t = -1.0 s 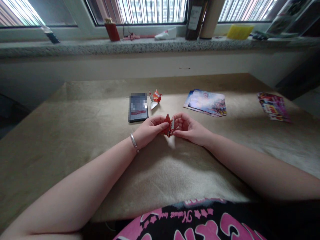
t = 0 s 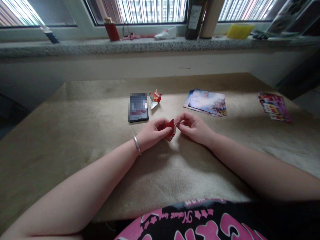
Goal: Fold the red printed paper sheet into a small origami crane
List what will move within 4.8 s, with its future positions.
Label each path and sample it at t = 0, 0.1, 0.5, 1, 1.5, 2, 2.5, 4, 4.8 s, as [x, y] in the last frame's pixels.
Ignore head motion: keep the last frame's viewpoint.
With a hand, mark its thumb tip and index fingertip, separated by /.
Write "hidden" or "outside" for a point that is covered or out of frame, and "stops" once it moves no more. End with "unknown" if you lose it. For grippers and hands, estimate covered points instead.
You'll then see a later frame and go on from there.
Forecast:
red printed folded origami paper: [171, 129] [170, 129] [170, 130] [168, 127] [167, 128] [167, 127] [166, 124] [167, 124] [171, 121]
left hand: [174, 130]/[172, 130] [172, 129]/[170, 129] [171, 130]/[170, 128] [176, 130]/[171, 130] [176, 131]/[167, 133] [174, 130]/[168, 132] [175, 127]/[170, 127] [174, 123]/[171, 126] [175, 127]/[173, 123]
right hand: [177, 127]/[178, 125] [178, 127]/[178, 124] [178, 128]/[174, 125] [177, 129]/[175, 131] [176, 128]/[175, 129] [177, 128]/[176, 129] [175, 128]/[173, 130] [171, 130]/[173, 127] [173, 124]/[175, 127]

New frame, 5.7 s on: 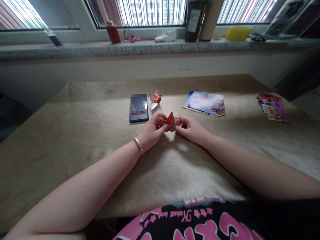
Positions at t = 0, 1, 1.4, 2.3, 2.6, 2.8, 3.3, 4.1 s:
left hand: [170, 127]/[167, 121] [170, 126]/[170, 123] [170, 126]/[171, 123] [171, 125]/[173, 122] [174, 127]/[174, 120] [171, 124]/[173, 120] [167, 122]/[170, 123] [170, 123]/[167, 121]
right hand: [172, 128]/[176, 129] [174, 123]/[176, 125] [174, 126]/[176, 126] [176, 119]/[178, 121] [175, 122]/[178, 122] [175, 124]/[177, 124] [174, 123]/[177, 124] [176, 124]/[180, 124]

